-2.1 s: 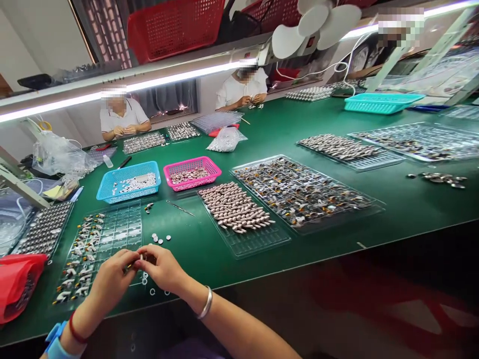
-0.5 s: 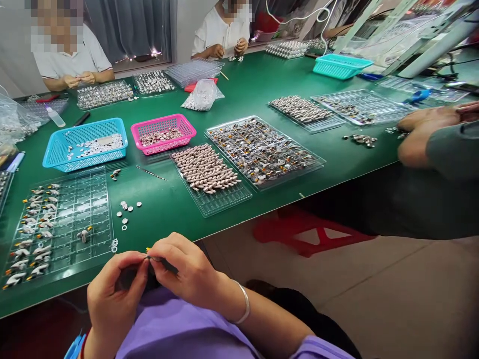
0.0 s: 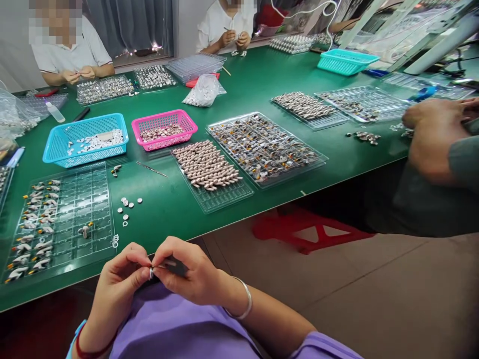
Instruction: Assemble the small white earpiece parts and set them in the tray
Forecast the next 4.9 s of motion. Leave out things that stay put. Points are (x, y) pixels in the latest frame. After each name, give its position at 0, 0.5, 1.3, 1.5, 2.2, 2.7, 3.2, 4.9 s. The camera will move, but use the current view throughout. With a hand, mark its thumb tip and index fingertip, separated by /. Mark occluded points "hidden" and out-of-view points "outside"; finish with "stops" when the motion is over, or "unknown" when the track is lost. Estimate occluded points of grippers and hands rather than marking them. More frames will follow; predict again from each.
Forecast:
white earpiece with orange tab: (152, 271) (152, 286) (174, 244) (171, 246) (149, 268) (146, 268) (148, 268) hidden
small white disc: hidden hidden hidden hidden (138, 255) (142, 268) hidden hidden
left hand: (149, 270)/(146, 270) (150, 282)/(147, 286) (120, 232)/(124, 230) (125, 217)/(129, 218) (139, 261)/(138, 252) (147, 274)/(144, 265) (145, 275)/(143, 268) unknown
right hand: (158, 273)/(156, 271) (156, 285)/(157, 284) (170, 243)/(174, 246) (166, 246)/(170, 248) (152, 269)/(151, 270) (151, 268)/(154, 271) (148, 269)/(151, 272) (135, 140)/(139, 135)

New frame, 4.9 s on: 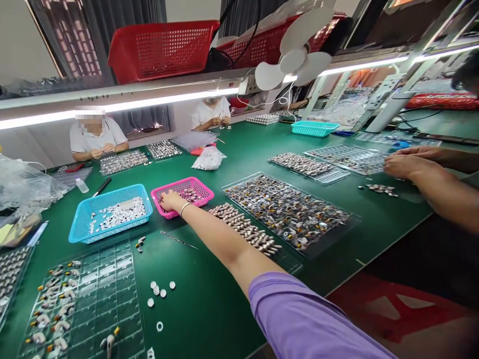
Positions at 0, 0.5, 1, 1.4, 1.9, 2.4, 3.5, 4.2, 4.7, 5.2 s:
white earpiece with orange tab: hidden hidden outside outside outside outside hidden outside outside (245, 358)
right hand: (162, 206)/(164, 200) (160, 205)/(162, 200) (192, 282)/(192, 281) (201, 302)/(193, 291) unknown

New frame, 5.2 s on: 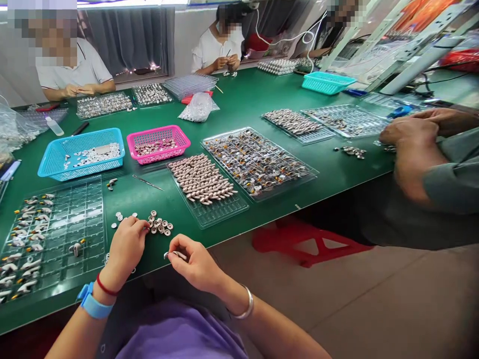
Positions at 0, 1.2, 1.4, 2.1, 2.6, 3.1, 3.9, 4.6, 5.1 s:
white earpiece with orange tab: (172, 255) (153, 273) (153, 274) (154, 276) (157, 279) (149, 285) (147, 287) (150, 290) (155, 292)
left hand: (148, 230)/(153, 230) (151, 280)/(146, 271) (152, 280)/(147, 272) (144, 284)/(148, 278) (143, 292)/(150, 289) (150, 287)/(151, 281) (141, 288)/(140, 276) (155, 293)/(153, 283) (153, 293)/(152, 290)
right hand: (169, 256)/(173, 257) (156, 275)/(158, 275) (155, 277)/(156, 277) (156, 281)/(155, 282) (150, 293)/(151, 286) (150, 285)/(148, 284) (155, 289)/(146, 284) (156, 293)/(146, 292) (159, 294)/(147, 297)

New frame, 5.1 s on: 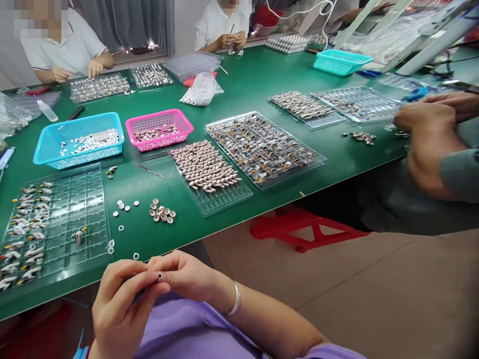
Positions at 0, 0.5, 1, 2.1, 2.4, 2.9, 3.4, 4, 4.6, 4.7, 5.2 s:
left hand: (156, 278)/(156, 276) (147, 280)/(155, 277) (143, 283)/(155, 283) (143, 287)/(152, 286) (141, 288)/(153, 285) (143, 287)/(155, 286) (145, 286)/(151, 282) (152, 284)/(154, 283) stops
right hand: (163, 279)/(150, 282) (160, 280)/(154, 268) (161, 281)/(150, 271) (158, 285)/(151, 274) (157, 287)/(151, 275) (157, 286)/(151, 275) (159, 284)/(155, 274) (157, 274)/(156, 266) (159, 283)/(155, 267) (159, 284)/(158, 266) (158, 294)/(156, 276)

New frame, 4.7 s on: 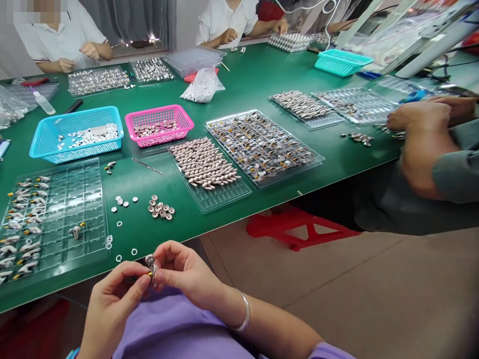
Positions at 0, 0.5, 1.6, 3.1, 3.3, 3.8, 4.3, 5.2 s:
white earpiece with orange tab: (152, 267) (154, 277) (157, 285) (153, 283) (155, 280) (153, 281) (156, 283) (156, 288)
left hand: (149, 278)/(147, 276) (151, 278)/(148, 278) (151, 288)/(147, 282) (153, 292)/(152, 275) (154, 290)/(153, 273) (154, 285)/(153, 285) (153, 281)/(157, 313) (155, 291)/(159, 318)
right hand: (156, 280)/(156, 262) (156, 289)/(154, 271) (157, 301)/(153, 287) (160, 280)/(150, 279) (158, 292)/(151, 276) (161, 289)/(152, 275) (164, 284)/(152, 278) (164, 289)/(151, 286)

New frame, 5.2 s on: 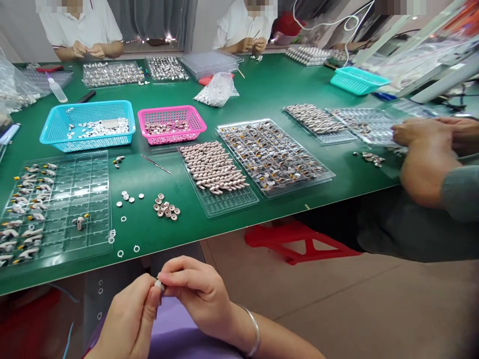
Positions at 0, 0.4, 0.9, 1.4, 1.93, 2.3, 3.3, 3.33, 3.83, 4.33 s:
white earpiece with orange tab: (159, 286) (159, 288) (158, 289) (159, 293) (157, 295) (157, 295) (163, 297) (162, 291) (212, 181) (205, 185)
left hand: (159, 289)/(160, 317) (157, 291)/(157, 319) (158, 292)/(157, 322) (157, 295)/(156, 324) (157, 294)/(156, 324) (155, 298)/(156, 323) (170, 286)/(164, 319) (169, 282)/(163, 313) (151, 256)/(156, 256) (138, 259)/(141, 256)
right hand: (167, 288)/(155, 283) (168, 289)/(154, 287) (169, 289)/(154, 292) (169, 292)/(154, 296) (169, 290)/(152, 297) (168, 291)/(153, 299) (160, 297)/(168, 293) (160, 293)/(166, 288) (207, 186)/(202, 187) (207, 182)/(203, 185)

